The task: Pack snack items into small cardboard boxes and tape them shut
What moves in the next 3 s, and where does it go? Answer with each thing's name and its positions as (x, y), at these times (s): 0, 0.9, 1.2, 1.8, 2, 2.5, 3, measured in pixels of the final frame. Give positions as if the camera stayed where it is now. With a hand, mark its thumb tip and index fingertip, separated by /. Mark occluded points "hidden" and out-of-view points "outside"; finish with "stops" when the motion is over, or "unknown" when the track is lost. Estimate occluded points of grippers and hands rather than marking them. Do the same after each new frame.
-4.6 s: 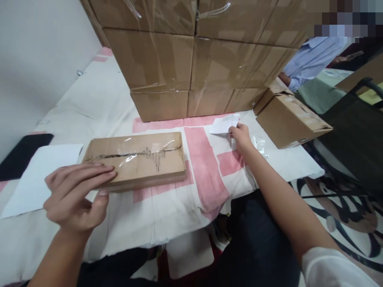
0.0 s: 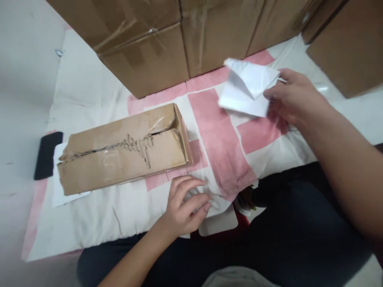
small cardboard box with scribbled seam: (124, 151) (124, 151) (124, 151) (142, 167) (141, 167) (147, 167) (148, 161)
folded white label sheet: (248, 88) (243, 75) stops
left hand: (205, 202)/(208, 198) (187, 203)/(179, 205) (88, 166)/(38, 150) (93, 162)/(90, 136) (95, 164)/(89, 137) (98, 167)/(89, 138) (98, 162)/(89, 137)
right hand: (262, 96)/(259, 81) (214, 150)/(218, 156) (209, 149)/(208, 151) (202, 173)/(205, 173) (201, 174)/(204, 174) (202, 159)/(224, 151) (213, 136)/(212, 136)

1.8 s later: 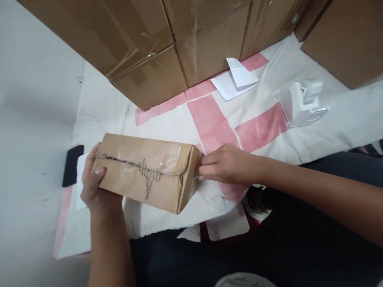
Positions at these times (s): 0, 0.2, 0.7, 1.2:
right hand: (200, 175)/(204, 175) (199, 176)/(203, 175) (200, 162)/(221, 152) (209, 139)/(209, 139)

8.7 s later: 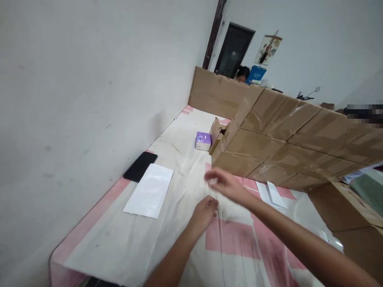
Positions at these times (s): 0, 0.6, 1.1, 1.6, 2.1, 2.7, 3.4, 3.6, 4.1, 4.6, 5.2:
small cardboard box with torn flaps: (217, 136) (217, 136) (211, 130) (187, 139) (261, 209) (297, 222) (313, 244) (326, 278) (304, 257) (296, 253) (298, 256)
purple snack pack: (203, 141) (203, 141) (200, 140) (186, 163) (258, 248) (250, 255) (284, 231) (296, 222) (259, 226) (253, 232) (258, 235)
left hand: (215, 204)/(217, 209) (224, 210)/(226, 212) (231, 217)/(230, 220) (196, 196)/(200, 195) (210, 228)/(225, 212) (247, 214)/(256, 196) (294, 250)/(287, 249) outside outside outside outside
right hand: (203, 187)/(201, 178) (192, 139)/(208, 133) (197, 138)/(205, 136) (192, 164)/(197, 161) (282, 261)/(276, 247) outside/(253, 244) unknown

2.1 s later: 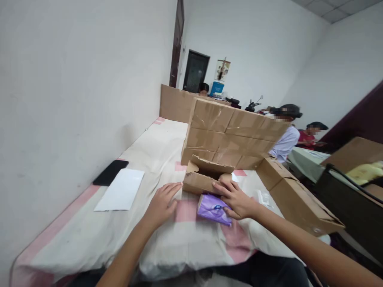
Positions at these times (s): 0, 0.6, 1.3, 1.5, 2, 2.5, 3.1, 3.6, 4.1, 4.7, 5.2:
small cardboard box with torn flaps: (207, 177) (225, 177) (227, 182) (230, 195) (226, 193) (224, 195) (225, 196) (225, 190) (219, 194) (208, 191) (208, 191)
purple snack pack: (214, 210) (208, 215) (222, 187) (226, 178) (211, 192) (210, 199) (213, 200) (215, 188) stops
left hand: (173, 199)/(183, 185) (199, 184)/(205, 170) (221, 192)/(220, 195) (229, 206)/(231, 206) (231, 216)/(231, 217) (230, 218)/(229, 220) (233, 216)/(232, 217) (211, 192)/(214, 181) (220, 204)/(219, 192) (243, 221)/(251, 218) (270, 216)/(267, 194)
right hand: (223, 207)/(222, 202) (213, 235)/(205, 203) unknown

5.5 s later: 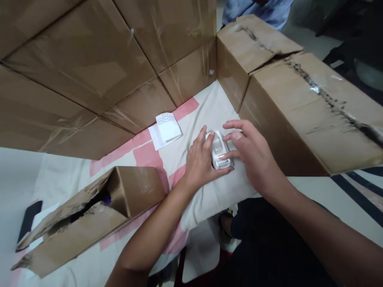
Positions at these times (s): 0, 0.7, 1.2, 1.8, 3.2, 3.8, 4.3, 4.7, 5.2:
strip of clear tape: hidden (228, 188) (231, 193) (232, 193) (233, 201) (238, 200) (238, 196) (231, 183) (232, 186)
left hand: (233, 168)/(215, 133) (234, 169)/(212, 133) (232, 177)/(216, 139) (215, 167)/(203, 134) (227, 180)/(217, 138) (231, 186)/(217, 140) (230, 186)/(215, 138) (231, 196)/(224, 143) (240, 181)/(223, 140)

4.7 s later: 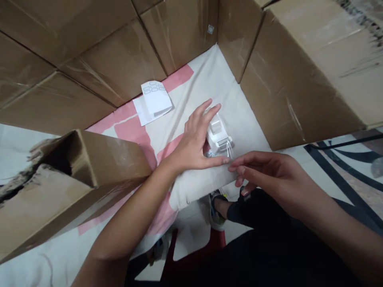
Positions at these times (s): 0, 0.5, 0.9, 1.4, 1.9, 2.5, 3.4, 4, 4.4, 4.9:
left hand: (230, 169)/(224, 107) (240, 153)/(223, 104) (234, 146)/(221, 106) (235, 149)/(222, 105) (237, 149)/(221, 107) (236, 149)/(223, 108) (233, 147)/(221, 109) (236, 149)/(221, 109) (233, 149)/(221, 110) (233, 147)/(221, 110)

